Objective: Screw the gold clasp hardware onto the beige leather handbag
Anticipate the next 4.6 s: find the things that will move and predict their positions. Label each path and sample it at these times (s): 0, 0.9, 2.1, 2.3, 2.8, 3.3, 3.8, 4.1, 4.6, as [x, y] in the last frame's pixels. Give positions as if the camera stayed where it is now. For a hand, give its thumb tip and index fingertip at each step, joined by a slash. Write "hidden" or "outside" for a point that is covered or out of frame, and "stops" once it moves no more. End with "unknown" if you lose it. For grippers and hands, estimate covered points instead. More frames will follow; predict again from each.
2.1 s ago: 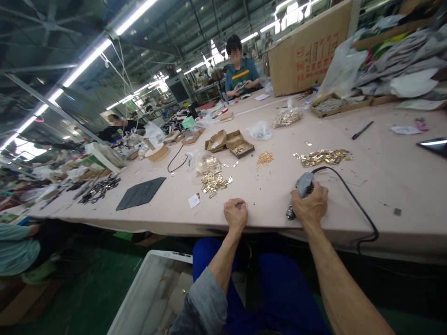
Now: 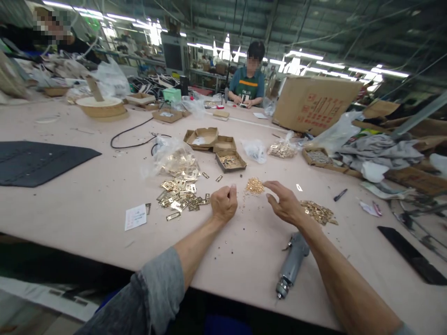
bunch of tiny gold screws: [254, 187] [254, 189] [251, 193] [251, 194] [252, 196] [252, 196] [252, 194] [251, 195] [250, 198]
left hand: [232, 185]/[227, 200] [233, 184]/[227, 199] [228, 181]/[225, 196] [227, 179]/[228, 196] [230, 180]/[236, 192] [239, 183]/[243, 205] [226, 178]/[234, 192] [226, 178]/[235, 192] [229, 190]/[233, 190]
right hand: [269, 196]/[262, 186] [262, 207]/[250, 196] [260, 209]/[247, 198] [260, 210]/[247, 200] [265, 207]/[252, 198] [266, 211]/[250, 203] [259, 209]/[251, 196] [257, 209]/[248, 195] [257, 209]/[247, 197]

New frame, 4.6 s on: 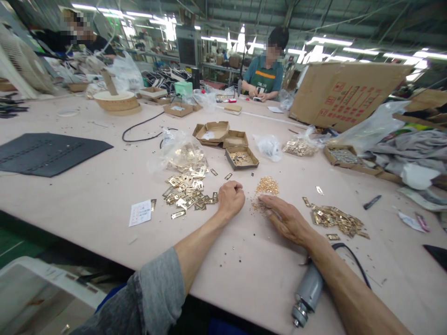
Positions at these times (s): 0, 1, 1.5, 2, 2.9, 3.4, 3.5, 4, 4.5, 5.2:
left hand: [239, 189]/[244, 189] [243, 193]/[247, 188] [245, 193]/[248, 194] [246, 163]/[247, 164] [237, 182]/[239, 184] stops
right hand: [270, 213]/[259, 199] [288, 202]/[280, 194] [293, 204]/[285, 196] [292, 205]/[284, 199] [288, 208]/[274, 195] [287, 208]/[273, 202] [286, 208]/[275, 204] [286, 211]/[275, 211] [278, 223]/[259, 214] [272, 230]/[253, 212]

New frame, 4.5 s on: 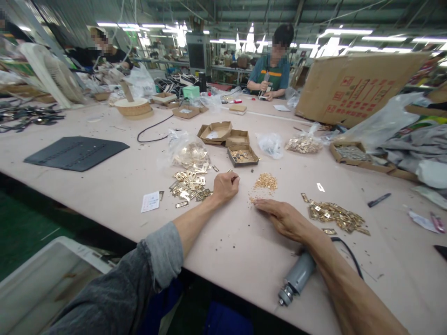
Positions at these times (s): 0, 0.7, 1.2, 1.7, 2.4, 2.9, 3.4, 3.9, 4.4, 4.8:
left hand: [237, 179]/[240, 180] [238, 179]/[240, 179] [238, 179]/[241, 181] [248, 195]/[249, 193] [249, 194]/[248, 193] [249, 194]/[248, 194] [250, 191]/[248, 193] [242, 195]/[244, 195] [239, 200]/[242, 202] [237, 156]/[240, 157]
right hand: [272, 215]/[254, 206] [266, 222]/[247, 204] [264, 223]/[245, 207] [279, 213]/[262, 209] [280, 217]/[265, 217] unknown

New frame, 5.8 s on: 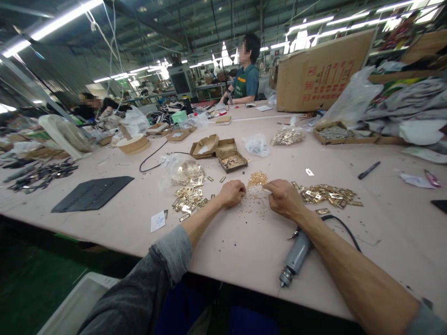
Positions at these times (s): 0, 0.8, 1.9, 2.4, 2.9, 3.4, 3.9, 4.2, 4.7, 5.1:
left hand: [242, 195]/[245, 196] [225, 166]/[227, 168] [233, 183]/[232, 187] stops
right hand: [275, 195]/[264, 189] [273, 197]/[261, 193] [273, 199]/[261, 200] [270, 202]/[254, 198] [269, 202]/[253, 199] [273, 198]/[257, 193] [281, 203]/[265, 208] [277, 208]/[263, 215] [268, 211]/[251, 212] [262, 213]/[248, 215]

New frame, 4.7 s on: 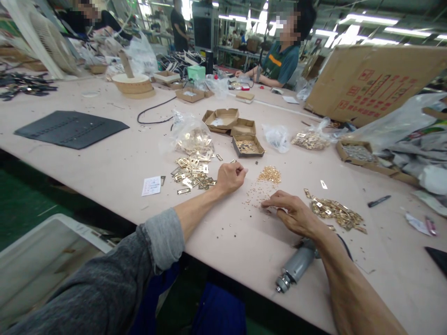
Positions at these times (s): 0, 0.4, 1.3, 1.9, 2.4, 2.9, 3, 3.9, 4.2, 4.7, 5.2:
right hand: [279, 211]/[261, 207] [273, 213]/[258, 210] [271, 215]/[250, 201] [273, 218]/[249, 199] [270, 215]/[250, 203] [296, 207]/[275, 202] [295, 209]/[273, 205] [289, 210]/[268, 203] [290, 212]/[271, 213] [285, 214]/[266, 212] [305, 196]/[296, 186]

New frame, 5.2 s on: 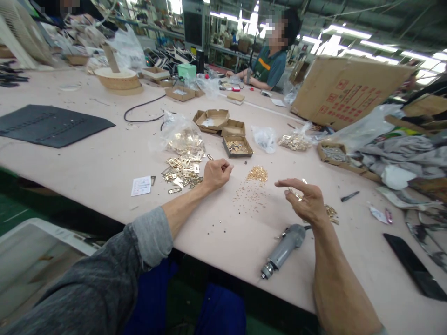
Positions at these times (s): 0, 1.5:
left hand: [232, 167]/[230, 170] [146, 288]/[150, 296]
right hand: [287, 194]/[279, 185] [302, 247]/[302, 240]

